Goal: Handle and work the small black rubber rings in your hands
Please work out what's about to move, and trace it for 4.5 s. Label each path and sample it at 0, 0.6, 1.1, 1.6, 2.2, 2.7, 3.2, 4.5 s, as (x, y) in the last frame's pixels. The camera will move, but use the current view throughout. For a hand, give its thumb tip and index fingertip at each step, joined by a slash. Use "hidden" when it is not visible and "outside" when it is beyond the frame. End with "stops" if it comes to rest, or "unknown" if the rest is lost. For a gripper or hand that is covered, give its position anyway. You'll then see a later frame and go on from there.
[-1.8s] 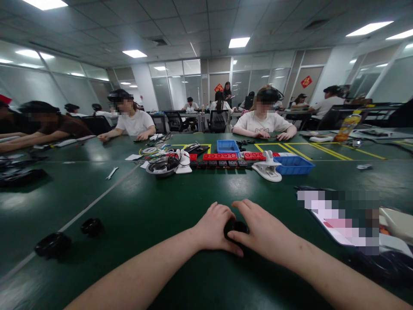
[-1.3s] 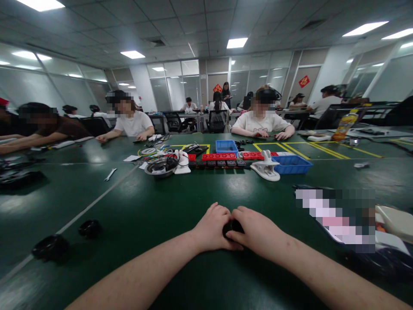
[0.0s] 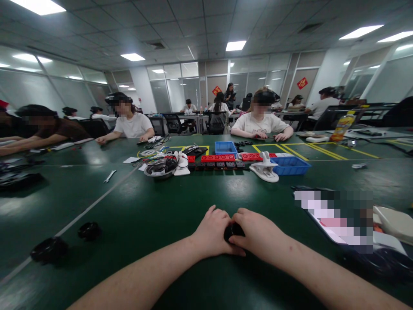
large black rubber ring: (234, 232) (228, 231) (227, 227) (236, 228) (231, 229) (224, 228) (228, 222) (237, 210)
small black threaded ring: hidden hidden (217, 225) hidden hidden (216, 227) (221, 222) (219, 217)
left hand: (246, 258)/(234, 230) (232, 245)/(232, 230) (228, 237)/(232, 227) (246, 253)/(234, 226) (234, 246)/(233, 227) (227, 245)/(230, 229) (228, 235)/(231, 217) (228, 226)/(216, 193)
right hand: (233, 237)/(234, 231) (236, 238)/(225, 231) (240, 234)/(231, 248) (234, 231)/(238, 220) (236, 236)/(228, 226) (230, 237)/(230, 251) (225, 228)/(221, 210) (233, 211)/(230, 193)

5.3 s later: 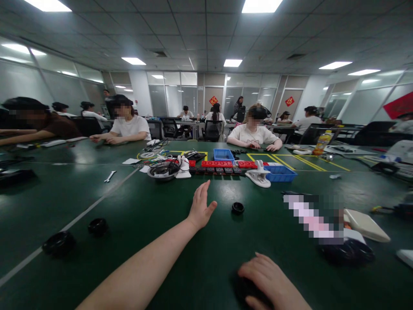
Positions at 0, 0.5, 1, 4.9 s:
large black rubber ring: (253, 291) (312, 281) (357, 273) (357, 273)
left hand: (215, 201)/(209, 181) (221, 203)/(216, 187) (223, 208)/(213, 195) unknown

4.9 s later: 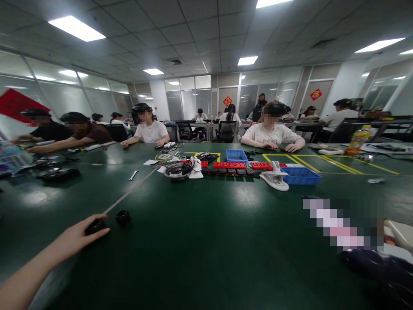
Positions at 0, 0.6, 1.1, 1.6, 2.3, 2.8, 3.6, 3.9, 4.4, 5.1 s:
large black rubber ring: hidden hidden (225, 217) (235, 214) (238, 212) (234, 216) (239, 213) (237, 216) (236, 220) (236, 215)

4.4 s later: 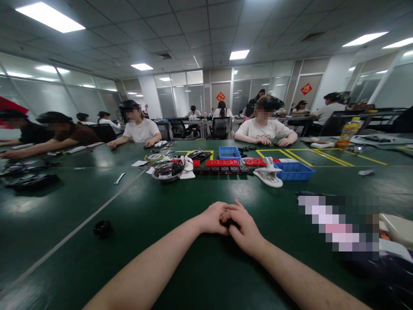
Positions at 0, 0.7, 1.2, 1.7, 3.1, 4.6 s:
left hand: (230, 234)/(236, 216) (232, 232)/(234, 214) (230, 234)/(235, 220) (237, 240)/(231, 215) (231, 239)/(225, 218) (235, 249)/(230, 219)
right hand: (233, 226)/(224, 225) (227, 216)/(226, 212) (232, 228)/(226, 234) (226, 215)/(231, 209) (222, 219)/(225, 211) (224, 218)/(226, 210)

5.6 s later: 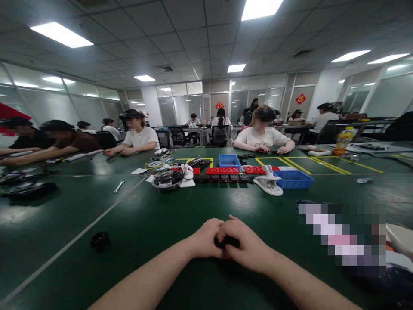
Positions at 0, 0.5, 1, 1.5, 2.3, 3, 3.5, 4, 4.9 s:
large black rubber ring: (227, 240) (228, 238) (228, 243) (228, 243) (228, 243) (232, 246) (231, 245) (229, 248) (232, 246)
left hand: (228, 258)/(233, 237) (237, 259)/(226, 239) (231, 261)/(232, 244) (236, 270)/(236, 238) (234, 259)/(233, 244) (239, 275)/(239, 237) (241, 270)/(233, 241) (234, 269)/(233, 248) (245, 273)/(237, 238)
right hand: (232, 246)/(221, 246) (224, 236)/(229, 234) (234, 248)/(220, 246) (227, 242)/(220, 230) (233, 249)/(227, 245) (228, 244)/(225, 234) (228, 245)/(230, 240) (240, 254)/(227, 268) (229, 248)/(231, 242)

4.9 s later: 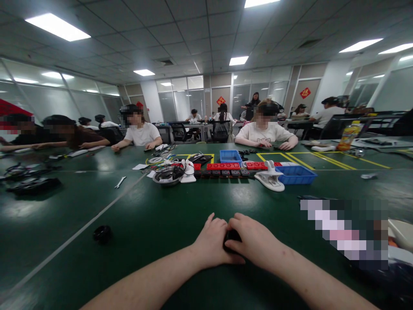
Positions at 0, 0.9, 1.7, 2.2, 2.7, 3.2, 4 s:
large black rubber ring: (232, 240) (229, 243) (231, 243) (231, 243) (232, 242) (233, 242) (228, 247)
left hand: (245, 267)/(237, 233) (234, 267)/(238, 239) (242, 266)/(239, 234) (236, 263)/(237, 245) (238, 268)/(240, 231) (244, 267)/(237, 235) (229, 267)/(236, 246)
right hand: (229, 242)/(231, 236) (236, 244)/(223, 255) (230, 244)/(233, 236) (242, 250)/(227, 252) (232, 239)/(224, 235) (232, 242)/(234, 236) (233, 261)/(223, 274)

